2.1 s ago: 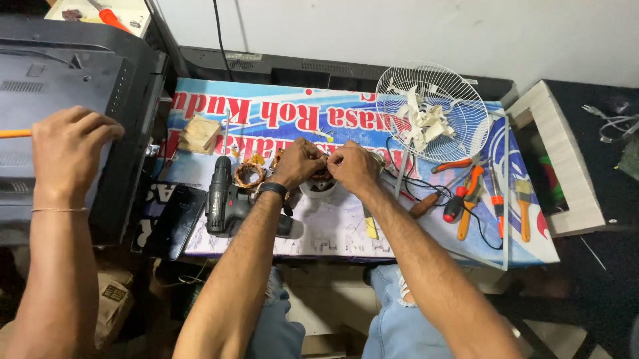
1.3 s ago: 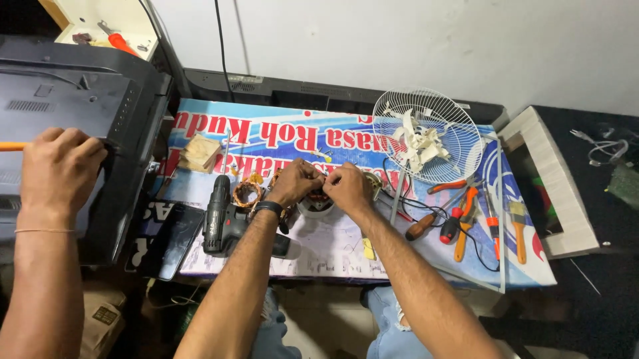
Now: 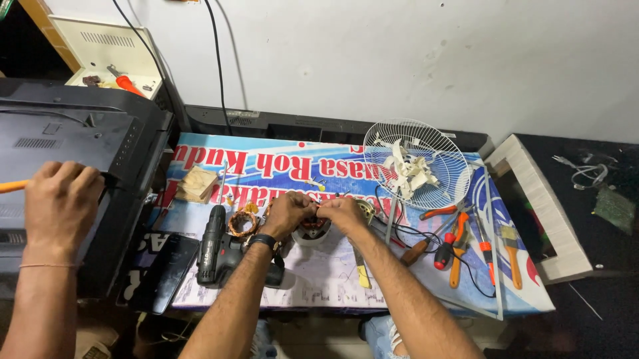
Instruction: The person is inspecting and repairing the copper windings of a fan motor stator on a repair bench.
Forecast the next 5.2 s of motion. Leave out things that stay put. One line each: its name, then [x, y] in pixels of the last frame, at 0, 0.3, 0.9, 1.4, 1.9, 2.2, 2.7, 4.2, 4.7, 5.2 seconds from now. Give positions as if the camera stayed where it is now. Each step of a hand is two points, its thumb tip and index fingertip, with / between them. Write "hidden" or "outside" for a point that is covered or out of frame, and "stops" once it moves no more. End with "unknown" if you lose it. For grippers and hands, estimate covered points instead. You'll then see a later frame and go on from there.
left hand: [88, 202]/[91, 205] [85, 200]/[87, 202] [100, 212]/[103, 213] [116, 222]/[118, 223] [107, 235]/[110, 234] [108, 254]/[111, 252] [307, 213]/[305, 215] stops

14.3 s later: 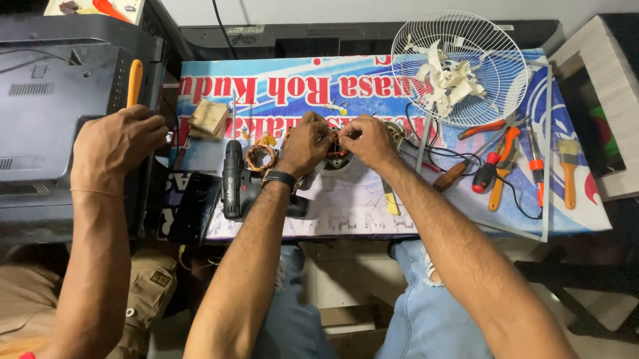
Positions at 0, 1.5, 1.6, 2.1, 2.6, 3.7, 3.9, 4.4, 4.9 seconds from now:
fan motor stator with copper windings: [334, 148] [335, 147] [336, 146] [337, 144] [314, 121] [333, 135] [331, 133] [329, 139] [327, 139]
left hand: [332, 140]/[331, 140] [327, 143]/[325, 141] [328, 142]/[327, 139] [337, 143]/[331, 141] [310, 119]/[308, 122] [329, 135]/[324, 133] [328, 131]/[324, 130] [326, 136]/[324, 137] [328, 140]/[326, 134]
right hand: [342, 141]/[342, 135] [346, 140]/[341, 134] [346, 138]/[342, 130] [358, 135]/[348, 128] [369, 125]/[364, 120] [365, 140]/[360, 137] [379, 141]/[374, 141] [390, 191]/[395, 192] [389, 187]/[394, 189]

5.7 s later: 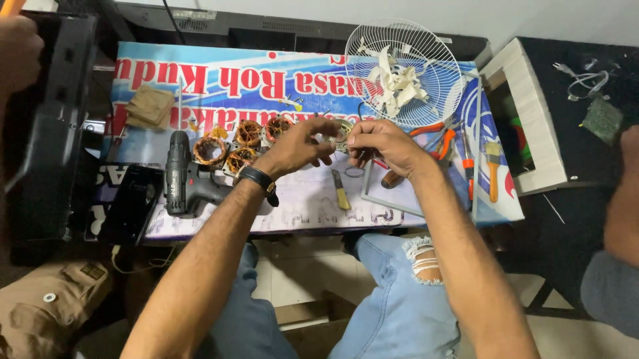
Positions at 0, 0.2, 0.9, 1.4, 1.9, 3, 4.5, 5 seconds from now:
left hand: [335, 146]/[341, 131] [337, 149]/[333, 153] [322, 143]/[325, 143] [329, 161]/[329, 165] [315, 155]/[320, 156] [304, 144]/[304, 149] [293, 122]/[288, 134] [288, 118]/[284, 136]
right hand: [347, 141]/[348, 147] [352, 137]/[354, 142] [368, 114]/[367, 113] [362, 130]/[367, 131] [377, 137]/[380, 138] [336, 150]/[327, 152] [330, 145]/[328, 140] [328, 145]/[325, 146]

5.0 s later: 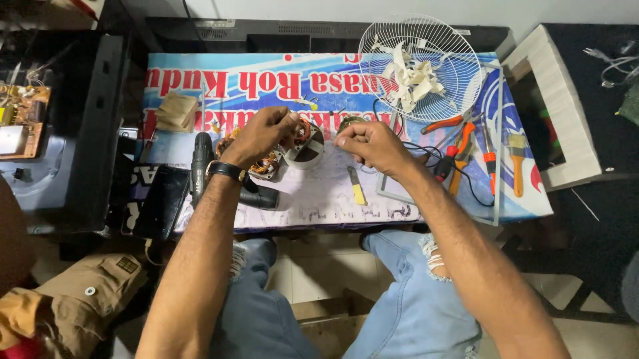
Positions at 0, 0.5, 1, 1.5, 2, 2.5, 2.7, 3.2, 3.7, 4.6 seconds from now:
left hand: [299, 116]/[296, 133] [301, 114]/[296, 136] [298, 115]/[295, 140] [328, 126]/[320, 145] [284, 109]/[284, 126] [290, 120]/[292, 123] [291, 123]/[294, 128] [290, 121]/[292, 131] stops
right hand: [339, 140]/[336, 141] [340, 143]/[335, 140] [337, 145]/[333, 143] [324, 140]/[318, 133] [313, 126]/[313, 130] [316, 124]/[316, 128] [312, 125]/[311, 130] [309, 131]/[310, 136] [310, 132]/[311, 136] [311, 133]/[310, 141]

